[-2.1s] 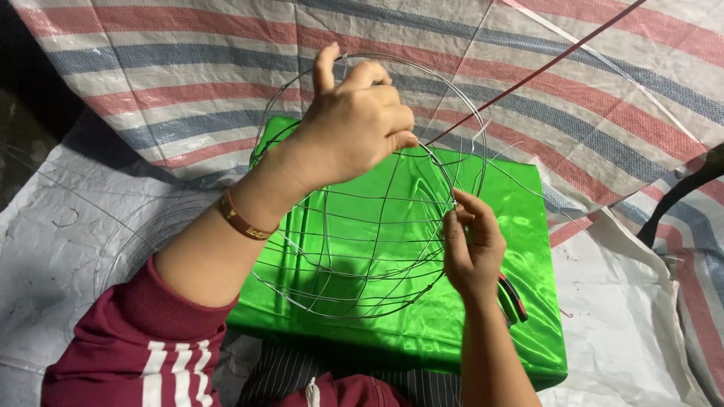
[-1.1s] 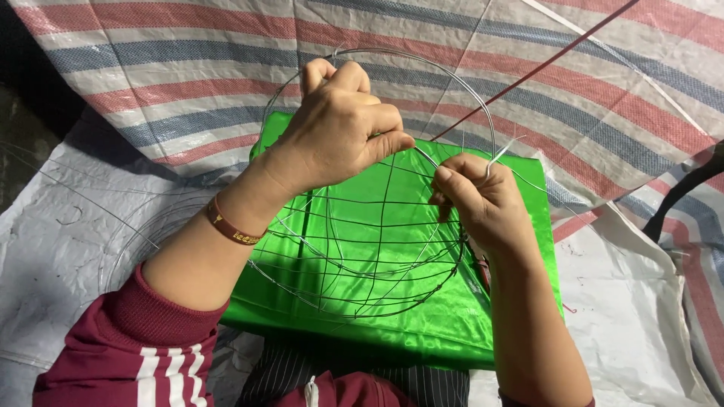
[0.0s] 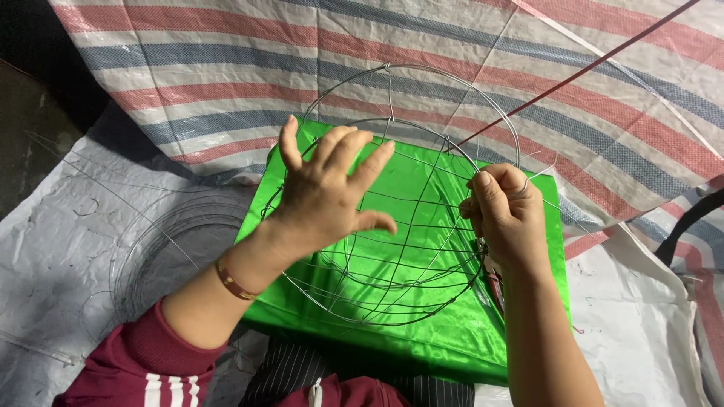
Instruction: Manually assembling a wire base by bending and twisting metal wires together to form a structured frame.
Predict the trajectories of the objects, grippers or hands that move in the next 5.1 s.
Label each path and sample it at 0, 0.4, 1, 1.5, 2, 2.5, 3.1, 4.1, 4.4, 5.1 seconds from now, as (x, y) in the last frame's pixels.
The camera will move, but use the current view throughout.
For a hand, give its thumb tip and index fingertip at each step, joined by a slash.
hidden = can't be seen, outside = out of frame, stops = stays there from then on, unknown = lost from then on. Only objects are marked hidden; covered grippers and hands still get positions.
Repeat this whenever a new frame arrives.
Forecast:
round wire basket frame: (387, 203) (393, 200) (393, 201) (390, 202) (408, 203) (402, 213) (397, 217) (415, 209) (418, 212) (412, 213)
left hand: (395, 221)/(390, 143) (372, 151)/(379, 132) (385, 172)/(382, 150) (378, 173)/(379, 156) (354, 138)/(370, 137) (385, 148)/(393, 159) (406, 177)/(391, 179) (360, 185)/(370, 179) (363, 177)/(371, 181) (348, 169)/(356, 166)
right hand: (481, 176)/(478, 189) (488, 175)/(485, 190) (498, 177)/(488, 188) (494, 177)/(486, 189) (528, 209)/(509, 180) (427, 144)/(424, 138) (434, 158)/(424, 164) (403, 186)/(407, 161) (412, 178)/(402, 179) (494, 197)/(488, 186)

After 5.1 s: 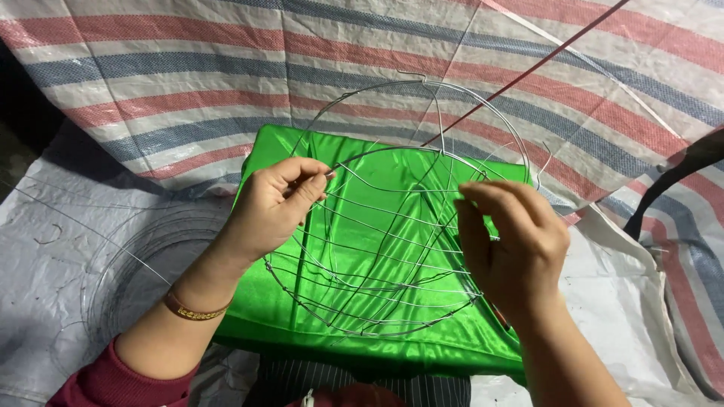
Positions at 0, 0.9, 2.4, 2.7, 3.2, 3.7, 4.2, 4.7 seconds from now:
round wire basket frame: (390, 217) (408, 221) (382, 212) (379, 216) (372, 212) (376, 214) (368, 214) (368, 216)
left hand: (324, 178)/(332, 175) (344, 164)/(344, 177) (404, 213)/(401, 186) (441, 217)/(437, 183) (433, 165)/(442, 158) (437, 167)/(420, 163) (434, 194)/(431, 197) (417, 182)/(437, 194)
right hand: (468, 198)/(461, 188) (411, 201)/(430, 204) (471, 197)/(469, 174) (445, 203)/(464, 175) (435, 237)/(448, 174) (432, 234)/(453, 202) (437, 239)/(453, 202) (470, 204)/(471, 205)

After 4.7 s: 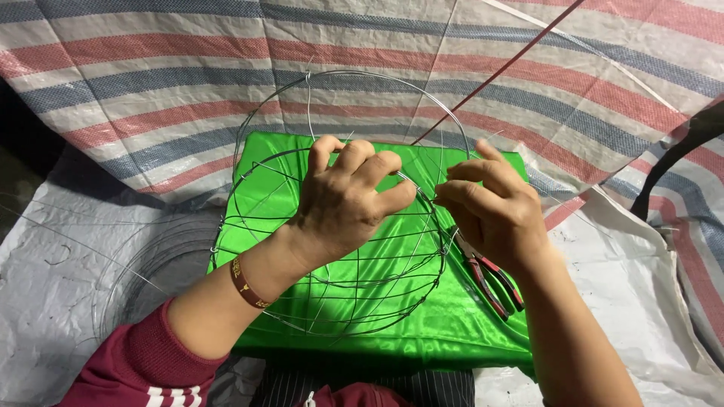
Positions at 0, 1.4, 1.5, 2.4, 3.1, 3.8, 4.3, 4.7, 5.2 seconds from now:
round wire basket frame: (339, 213) (345, 211) (351, 211) (357, 215) (364, 217) (380, 213) (384, 215) stops
left hand: (384, 174)/(404, 184) (295, 152)/(292, 137) (298, 166)/(302, 152) (315, 198)/(315, 147) (312, 183)/(317, 146) (326, 189)/(329, 185) (329, 185)/(340, 178) (339, 182)/(343, 188) (332, 185)/(334, 195)
right hand: (440, 192)/(441, 192) (425, 182)/(421, 159) (438, 186)/(432, 162) (436, 182)/(445, 183) (448, 174)/(463, 178) (380, 162)/(377, 164) (378, 167)/(371, 177) (370, 171)/(367, 180) (357, 181)/(351, 184)

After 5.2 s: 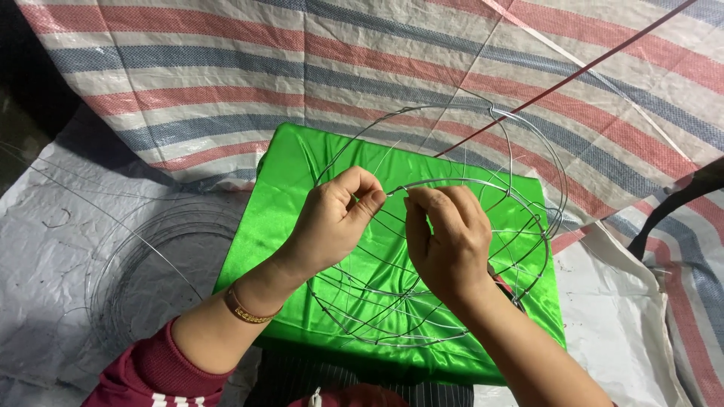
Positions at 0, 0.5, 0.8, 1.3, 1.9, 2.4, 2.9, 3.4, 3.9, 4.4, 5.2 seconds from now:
round wire basket frame: (434, 232) (433, 233) (434, 230) (432, 223) (440, 227) (443, 230) (453, 227) (450, 223) (406, 190) (403, 191) (401, 195)
left hand: (382, 191)/(381, 202) (381, 192)/(379, 202) (361, 167)/(378, 178) (364, 198)/(364, 195) (368, 193)/(380, 201) (381, 247)/(390, 224) (371, 226)/(378, 224) (363, 218)/(368, 219) (281, 180)/(293, 189) (285, 179)/(290, 191) (293, 172)/(304, 173)
right hand: (415, 192)/(409, 194) (405, 201)/(400, 203) (415, 197)/(414, 196) (502, 201)/(519, 192) (417, 213)/(413, 213) (425, 217)/(419, 222) (427, 230)/(425, 218) (423, 223)/(410, 217) (510, 245)/(517, 227) (499, 244)/(503, 228) (525, 217)/(518, 201)

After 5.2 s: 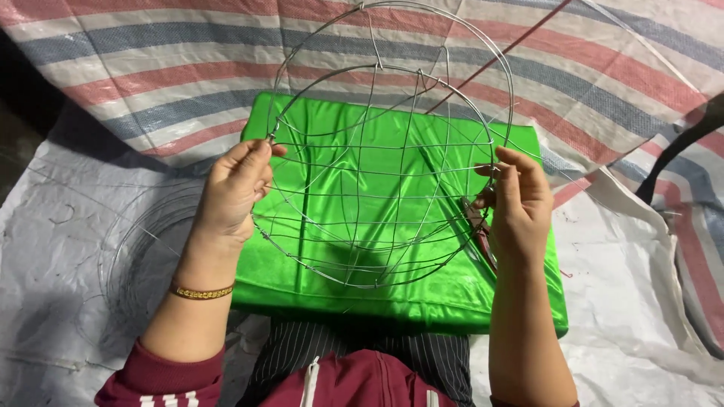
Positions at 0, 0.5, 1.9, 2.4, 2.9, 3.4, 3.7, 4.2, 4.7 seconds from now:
round wire basket frame: (379, 156) (381, 156) (388, 165) (393, 169) (388, 174) (382, 182) stops
left hand: (263, 142)/(276, 143) (273, 151)/(275, 156) (285, 156)/(255, 119) (341, 152)/(338, 147) (332, 158)/(331, 134) (330, 156)/(323, 139) (331, 154)/(322, 136) (340, 155)/(322, 140) (338, 151)/(319, 141)
right hand: (510, 166)/(502, 150) (493, 167)/(487, 162) (493, 154)/(495, 139) (471, 119)/(471, 108) (447, 131)/(448, 102) (454, 161)/(471, 157) (452, 162)/(476, 171) (455, 155)/(450, 146) (452, 173)/(446, 149)

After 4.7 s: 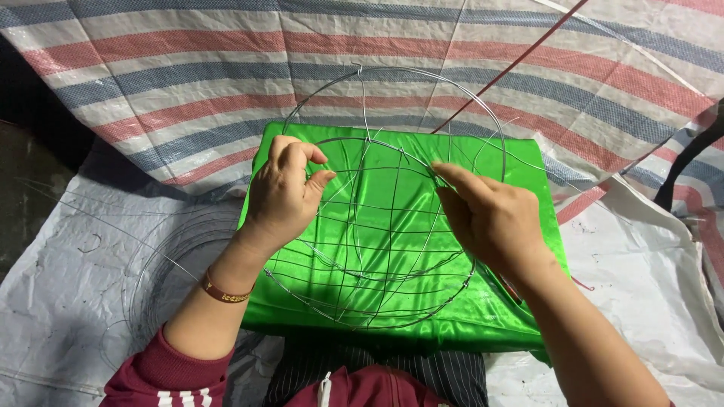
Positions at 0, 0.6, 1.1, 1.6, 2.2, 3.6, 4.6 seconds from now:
round wire basket frame: (378, 203) (373, 211) (375, 207) (363, 207) stops
left hand: (336, 171)/(318, 163) (339, 179)/(326, 160) (424, 145)/(407, 144) (366, 102)/(357, 98) (279, 179)/(310, 139) (311, 130)/(301, 162) (318, 152)/(284, 128)
right hand: (447, 189)/(439, 167) (443, 180)/(439, 167) (450, 172)/(442, 163) (452, 183)/(447, 171) (460, 188)/(450, 178) (460, 194)/(455, 184) (455, 201)/(451, 194)

